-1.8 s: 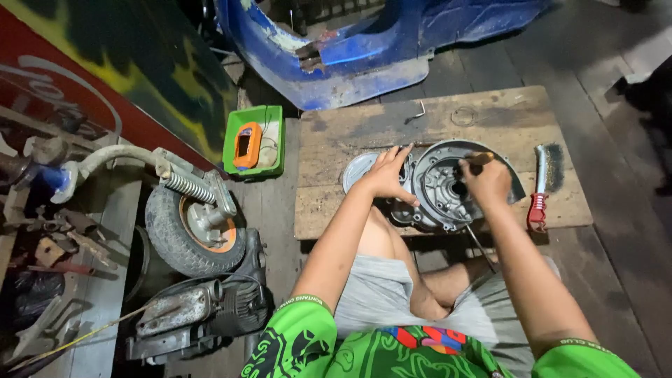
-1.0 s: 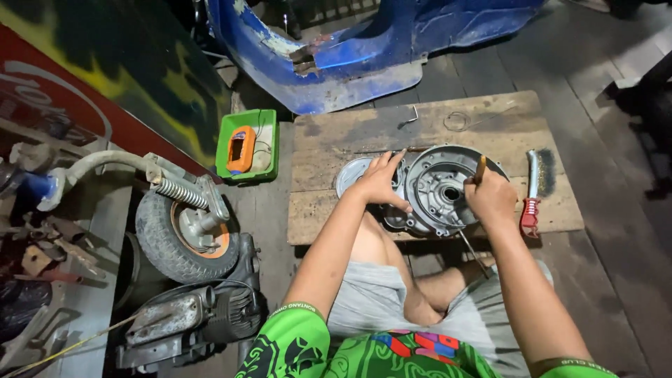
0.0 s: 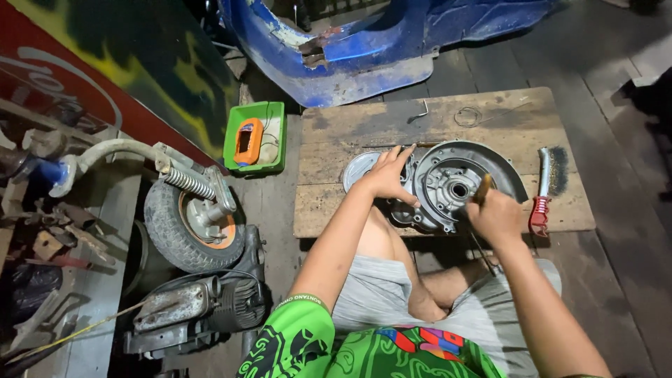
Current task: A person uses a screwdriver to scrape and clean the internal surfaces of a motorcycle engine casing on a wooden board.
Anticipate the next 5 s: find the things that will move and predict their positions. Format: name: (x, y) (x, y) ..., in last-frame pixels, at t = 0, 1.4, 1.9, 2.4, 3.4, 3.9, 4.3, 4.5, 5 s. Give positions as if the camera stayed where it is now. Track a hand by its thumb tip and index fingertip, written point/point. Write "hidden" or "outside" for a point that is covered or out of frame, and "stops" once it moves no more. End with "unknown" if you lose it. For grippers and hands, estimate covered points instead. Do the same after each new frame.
wooden-handled paintbrush: (480, 193) (473, 181) (481, 190) (484, 189) (483, 179) (478, 167) (479, 176) (482, 174) (468, 181)
right hand: (467, 202)/(481, 207) (462, 198)/(470, 204) (454, 196)/(455, 196) (461, 199)/(466, 204) (453, 181)/(453, 182) (453, 178)/(461, 168) (459, 175)/(464, 172) (457, 179)/(460, 177) (448, 177)/(454, 177)

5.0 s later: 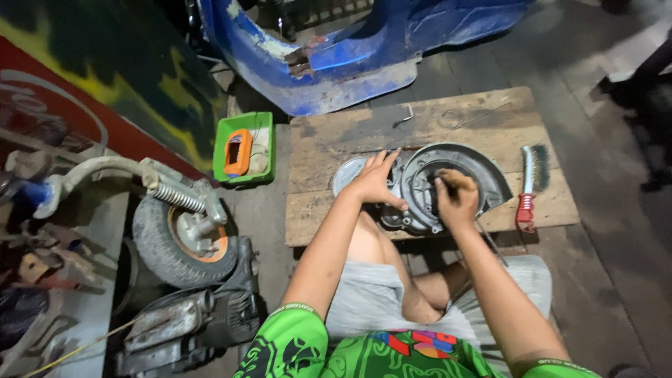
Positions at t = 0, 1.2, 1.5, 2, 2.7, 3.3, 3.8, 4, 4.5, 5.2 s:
wooden-handled paintbrush: (455, 181) (461, 180) (468, 177) (465, 175) (466, 175) (438, 181) (428, 185) (443, 185) (433, 176) (432, 174)
left hand: (408, 213)/(397, 152) (407, 213)/(397, 151) (406, 214)/(397, 153) (407, 214)/(398, 153) (407, 214)/(397, 153) (408, 213)/(397, 152) (414, 189)/(392, 145) (394, 151)/(383, 144) (386, 147)/(385, 149) (387, 147)/(386, 150)
right hand: (435, 178)/(441, 177) (442, 177)/(447, 173) (445, 179)/(449, 176) (443, 183)/(448, 182) (440, 183)/(446, 182) (418, 179)/(420, 178) (407, 180)/(409, 175) (413, 178)/(419, 173) (406, 178)/(410, 182) (412, 177)/(415, 181)

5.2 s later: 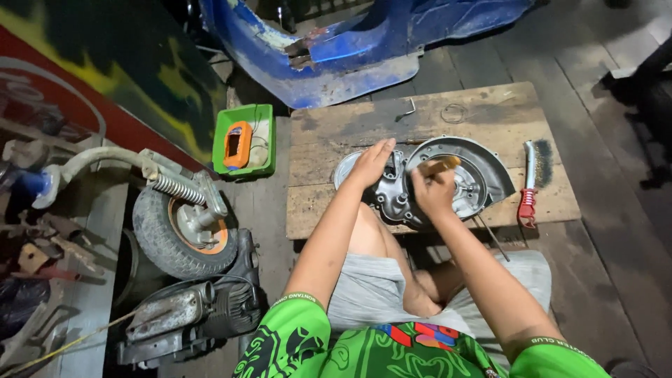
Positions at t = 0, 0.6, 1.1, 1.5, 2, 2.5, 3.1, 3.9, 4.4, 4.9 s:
wooden-handled paintbrush: (436, 167) (439, 143) (454, 133) (431, 185) (427, 148) (481, 134) (460, 196) (479, 167) (434, 169) (424, 159)
right hand: (416, 169)/(419, 174) (419, 157)/(421, 153) (439, 145)/(448, 150) (414, 194)/(417, 188) (407, 172)/(412, 167) (475, 152)/(484, 152) (432, 207)/(433, 205) (445, 168)/(451, 160) (413, 176)/(416, 177) (411, 173)/(417, 175)

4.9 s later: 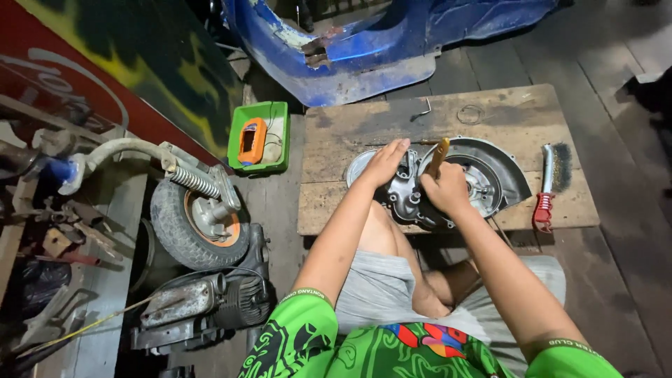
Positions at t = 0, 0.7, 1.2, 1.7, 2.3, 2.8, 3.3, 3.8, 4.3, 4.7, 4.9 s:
wooden-handled paintbrush: (437, 161) (452, 170) (453, 177) (458, 155) (434, 157) (432, 145) (424, 140) (436, 161) stops
red-handled wire brush: (547, 189) (547, 189) (547, 189) (547, 189) (547, 189) (544, 186) (506, 163) (519, 179) (533, 196) (518, 187) (533, 205)
left hand: (403, 140)/(404, 143) (404, 141)/(404, 143) (404, 142)/(404, 145) (405, 141)/(406, 144) (439, 170)/(432, 156) (425, 158)/(423, 146) (417, 150)/(419, 137) (435, 177)/(429, 154) (438, 179)/(427, 153) (437, 179)/(424, 165) (437, 180)/(425, 169)
right hand: (423, 174)/(429, 176) (436, 168)/(434, 165) (433, 174)/(434, 171) (426, 163)/(433, 165) (436, 181)/(444, 167) (531, 205)/(549, 203) (509, 180)/(510, 168) (520, 184)/(539, 194) (533, 200)/(544, 225) (521, 201)/(525, 207) (535, 211)/(543, 229)

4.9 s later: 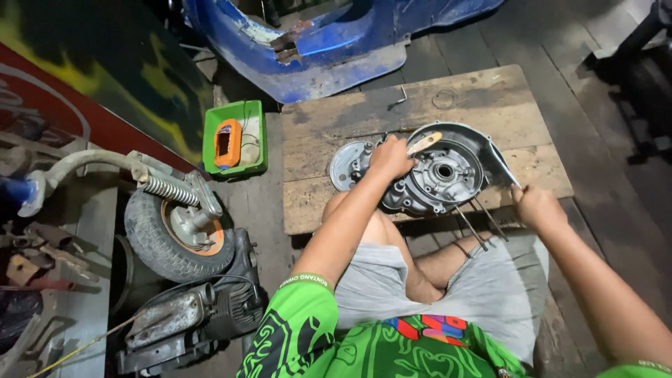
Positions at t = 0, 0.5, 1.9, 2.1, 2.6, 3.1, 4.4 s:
red-handled wire brush: (511, 178) (508, 176) (490, 161) (496, 162) (495, 161) (488, 155) (475, 172)
left hand: (419, 163)/(405, 153) (420, 163)/(407, 152) (415, 167)/(402, 144) (416, 167)/(403, 142) (417, 166)/(403, 140) (421, 166)/(401, 147) (415, 159)/(405, 139)
right hand: (513, 184)/(522, 202) (508, 181)/(515, 208) (493, 169)/(503, 172) (498, 180)/(501, 178) (494, 168)/(503, 174) (488, 158)/(499, 178) (481, 193)/(482, 173)

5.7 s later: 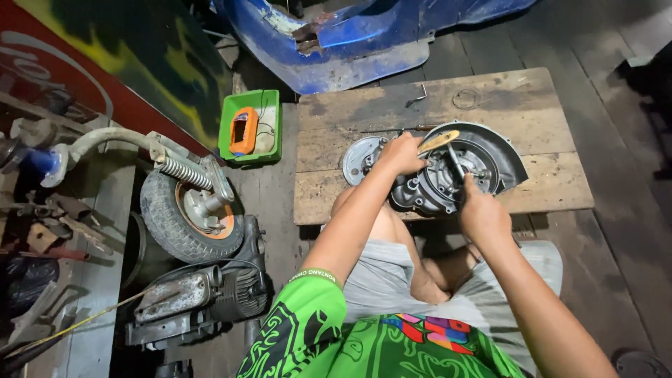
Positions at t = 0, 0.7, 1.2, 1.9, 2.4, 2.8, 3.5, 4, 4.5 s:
right hand: (475, 203)/(469, 180) (461, 216)/(461, 189) (448, 203)/(455, 180) (461, 209)/(458, 178) (465, 202)/(461, 174) (468, 208)/(466, 180) (476, 206)/(471, 181) (466, 213)/(464, 185) (468, 209)/(462, 182)

